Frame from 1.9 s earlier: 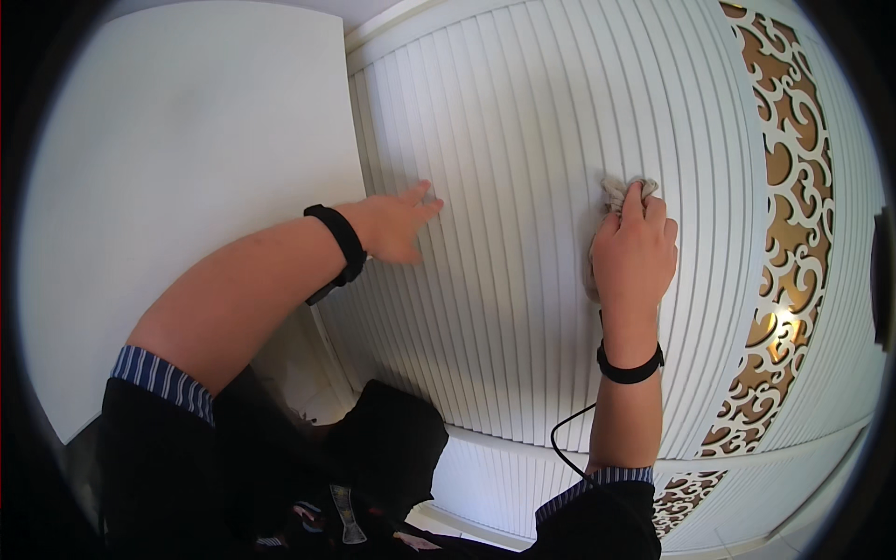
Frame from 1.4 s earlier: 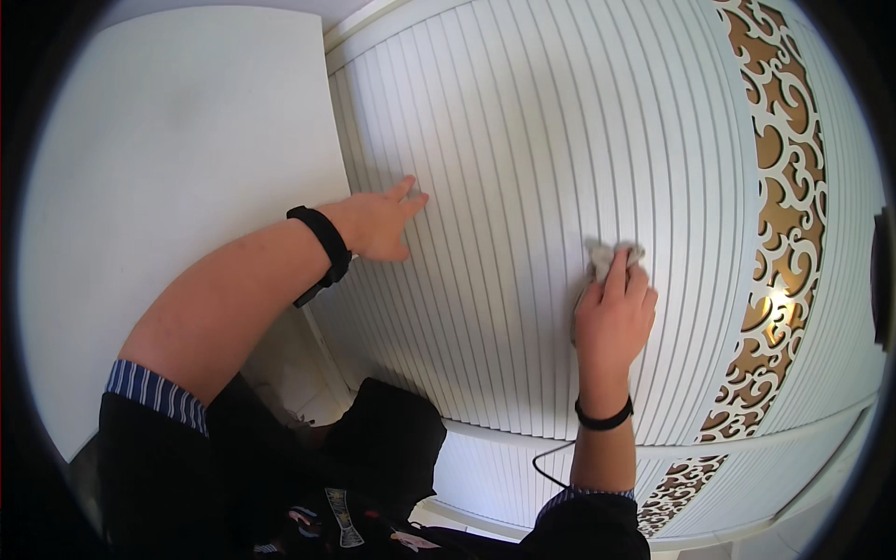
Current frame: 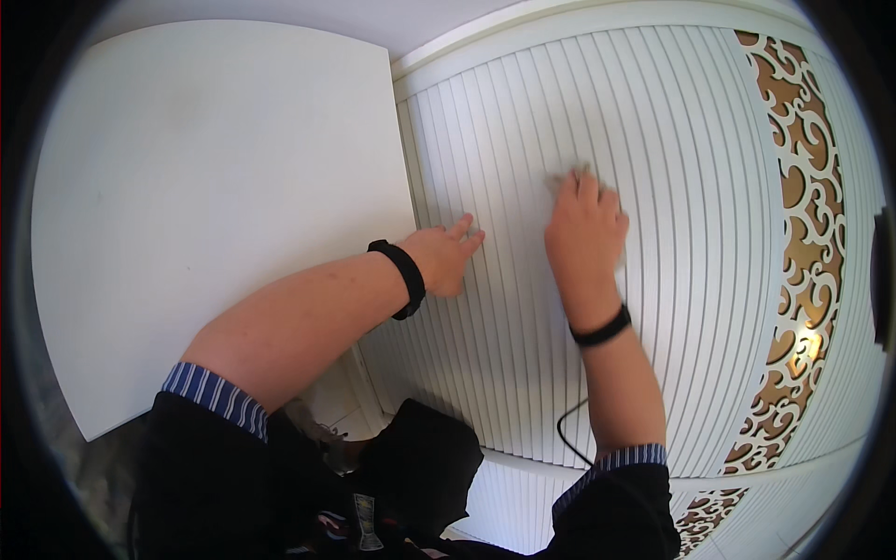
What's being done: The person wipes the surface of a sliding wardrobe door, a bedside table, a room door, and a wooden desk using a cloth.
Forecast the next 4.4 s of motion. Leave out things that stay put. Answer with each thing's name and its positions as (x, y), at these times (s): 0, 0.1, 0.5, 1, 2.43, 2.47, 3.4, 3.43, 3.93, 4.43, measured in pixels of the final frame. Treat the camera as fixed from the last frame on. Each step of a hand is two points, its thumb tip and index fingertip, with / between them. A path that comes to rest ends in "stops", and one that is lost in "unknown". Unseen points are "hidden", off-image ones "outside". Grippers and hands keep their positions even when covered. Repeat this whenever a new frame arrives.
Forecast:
grey cleaning cloth: (571, 183) (570, 236) (567, 179) (556, 170) (357, 55) (347, 64) (245, 79) (203, 163) outside outside
left hand: (450, 284)/(476, 234) (449, 283)/(471, 233) (449, 281)/(474, 235) (456, 282)/(468, 243) (73, 298)/(41, 300) (72, 303)/(41, 306) outside outside unknown
right hand: (574, 200)/(576, 184) (576, 252)/(579, 229) (562, 196)/(566, 180) (541, 180)/(549, 164) (341, 59)/(366, 71) (331, 64)/(358, 75) (193, 144)/(206, 121) (186, 192)/(196, 162) outside outside

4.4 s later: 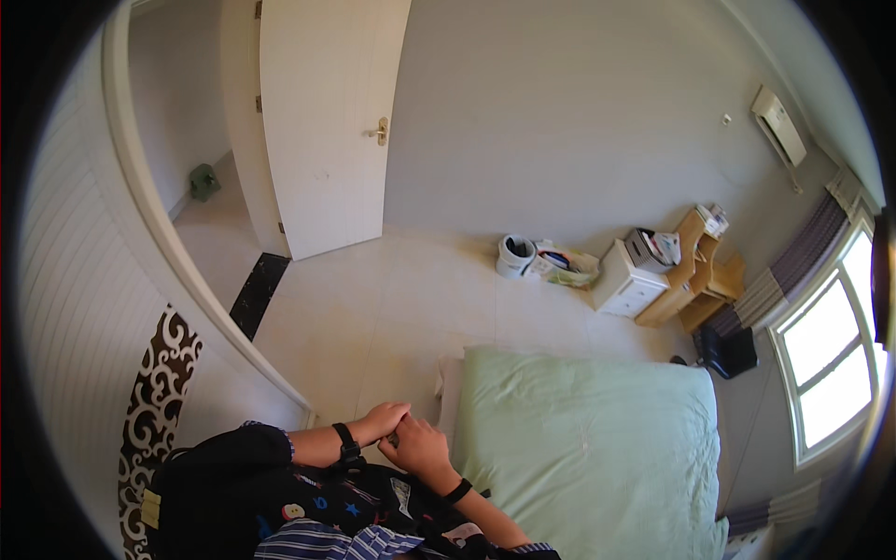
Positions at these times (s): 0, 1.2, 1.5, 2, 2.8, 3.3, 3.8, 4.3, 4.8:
grey cleaning cloth: (391, 438) (512, 252) (493, 225) (420, 92) (367, 90) (298, 101) (262, 108) (263, 96) (254, 82)
white room door with brass handle: (329, 119) (329, 119) (324, 94) (316, 74) (257, 63) (245, 42) (186, 88) (171, 108) (187, 86)
left hand: (408, 404)/(409, 417) (386, 180)/(381, 179) (378, 145)/(376, 142) (384, 152)/(377, 151) (356, 117)/(340, 124) (318, 116)/(314, 129) (254, 154)/(255, 170) (237, 175)/(225, 185) (242, 144)/(238, 155)
right hand: (386, 435)/(402, 428) (528, 249)/(518, 248) (489, 223)/(490, 222) (422, 89)/(418, 88) (364, 93)/(357, 80) (302, 93)/(290, 94) (260, 112)/(262, 100) (264, 95)/(263, 89) (257, 87)/(252, 70)

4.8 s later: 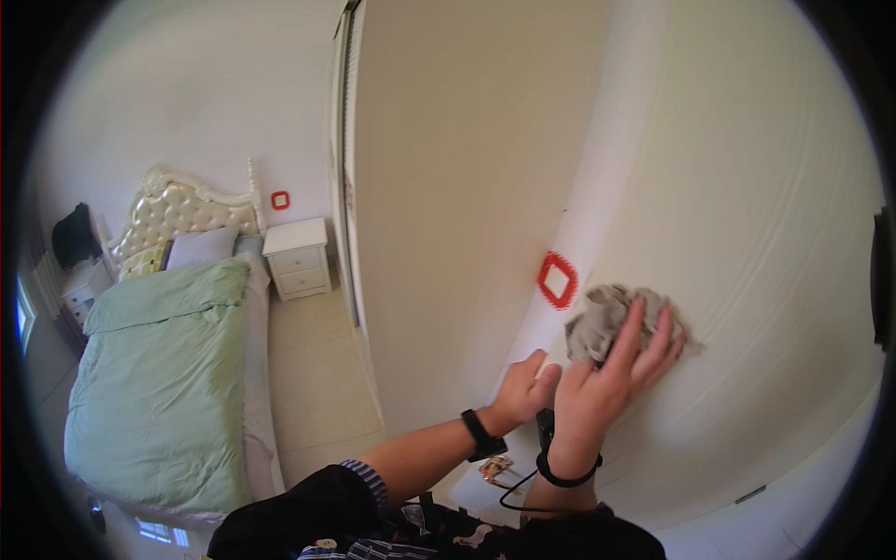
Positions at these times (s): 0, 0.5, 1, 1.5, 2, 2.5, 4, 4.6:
grey cleaning cloth: (616, 322) (626, 390) (747, 518) (787, 380) (602, 424) (776, 105) (750, 349) (687, 203)
white room door with brass handle: (728, 280) (710, 333) (713, 362) (723, 333) (736, 364) (725, 389) (752, 336) (742, 363)
left hand: (556, 367)/(552, 367) (545, 348)/(543, 358) (491, 333)/(511, 332) (547, 354)/(543, 366) (567, 366)/(557, 373) (586, 342)/(575, 356) (605, 322)/(599, 340) (581, 342)/(578, 358)
right hand: (612, 339)/(650, 305) (611, 403)/(611, 382) (745, 517)/(765, 510) (775, 371)/(804, 371) (595, 425)/(605, 411) (744, 104)/(759, 72) (749, 355)/(771, 323) (660, 216)/(681, 182)

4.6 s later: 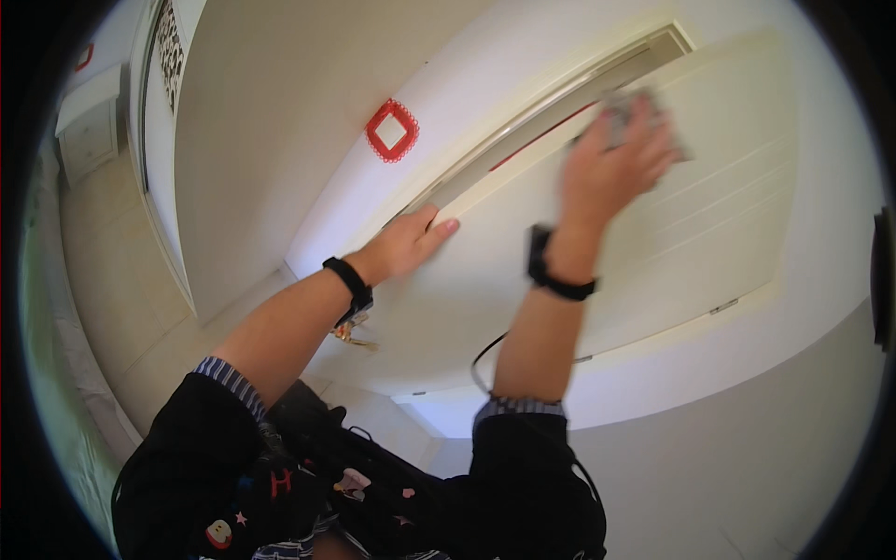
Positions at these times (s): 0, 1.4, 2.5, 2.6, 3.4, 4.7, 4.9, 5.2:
grey cleaning cloth: (633, 123) (558, 316) (533, 290) (504, 270) (501, 256) (478, 195) (552, 204) (733, 228)
white room door with brass handle: (595, 245) (508, 246) (549, 236) (571, 241) (560, 262) (629, 252) (662, 251) (622, 256)
left hand: (444, 217)/(430, 230) (386, 185)/(390, 180) (425, 189)/(428, 208) (440, 203)/(434, 222) (483, 219)/(468, 228) (434, 227)/(442, 237) (430, 231)/(437, 242) (448, 219)/(439, 224)
right hand: (593, 115)/(634, 100) (549, 318)/(556, 315) (524, 284)/(539, 282) (495, 267)/(505, 271) (500, 255)/(526, 238) (453, 204)/(455, 187) (559, 218)/(561, 198) (717, 205)/(731, 222)

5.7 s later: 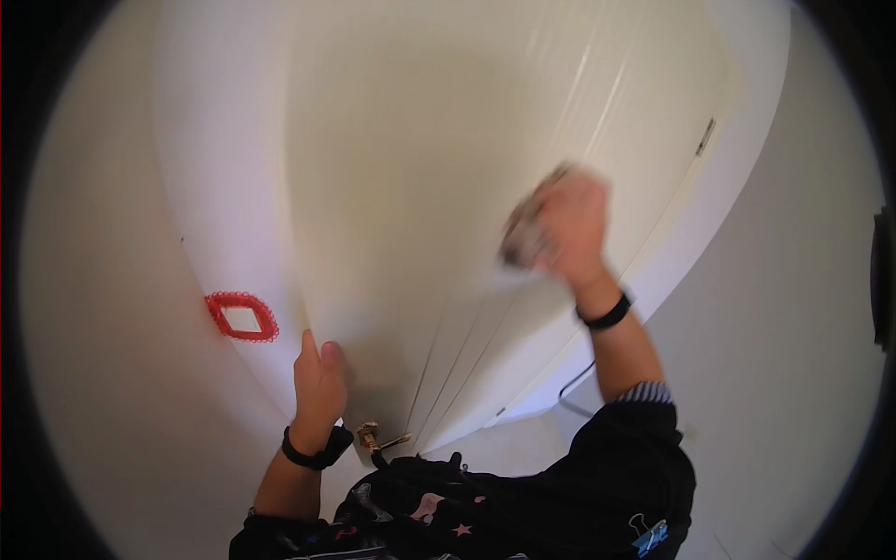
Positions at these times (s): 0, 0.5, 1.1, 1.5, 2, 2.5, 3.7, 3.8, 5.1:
grey cleaning cloth: (539, 221) (484, 352) (555, 318) (654, 237) (573, 326) (556, 258) (385, 346) (383, 351) (640, 323)
white room door with brass handle: (483, 196) (437, 214) (445, 238) (411, 255) (431, 266) (448, 293) (402, 245) (396, 248) (554, 280)
left hand: (331, 340)/(333, 344) (290, 354)/(316, 366) (256, 373)/(276, 335) (231, 372)/(243, 342) (244, 354)/(252, 320) (294, 327)/(306, 343) (353, 345)/(336, 331) (359, 355)/(342, 337) (487, 450)/(475, 411)
right hand: (523, 233)/(534, 221) (479, 345)/(486, 343) (553, 314)/(582, 301) (651, 230)/(675, 216) (571, 318)/(572, 319) (556, 249)/(566, 230) (373, 339)/(390, 309) (371, 349)/(385, 320) (618, 309)/(618, 289)

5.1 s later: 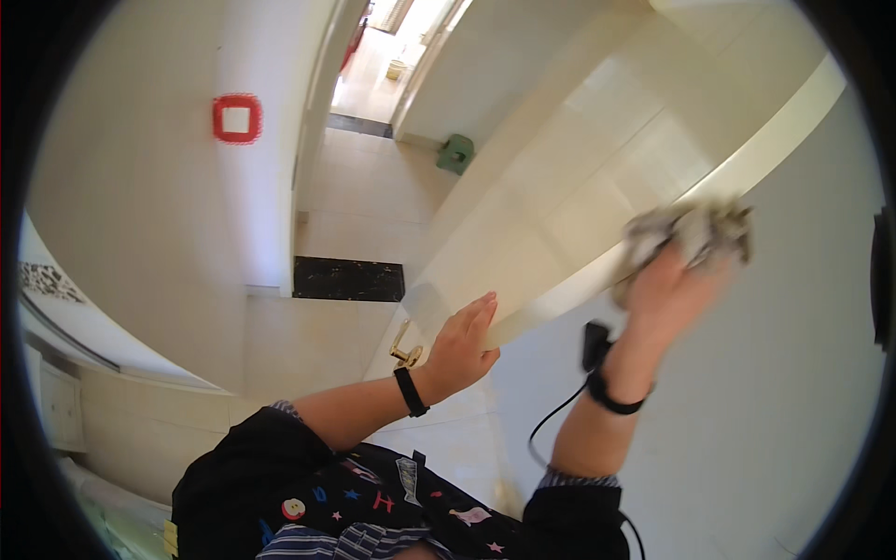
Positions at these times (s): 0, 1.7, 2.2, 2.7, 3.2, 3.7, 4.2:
grey cleaning cloth: (683, 238) outside outside outside outside hidden hidden
left hand: (490, 343)/(492, 299) (646, 537)/(651, 537) outside outside outside unknown
right hand: (672, 221)/(668, 209) outside outside outside outside unknown

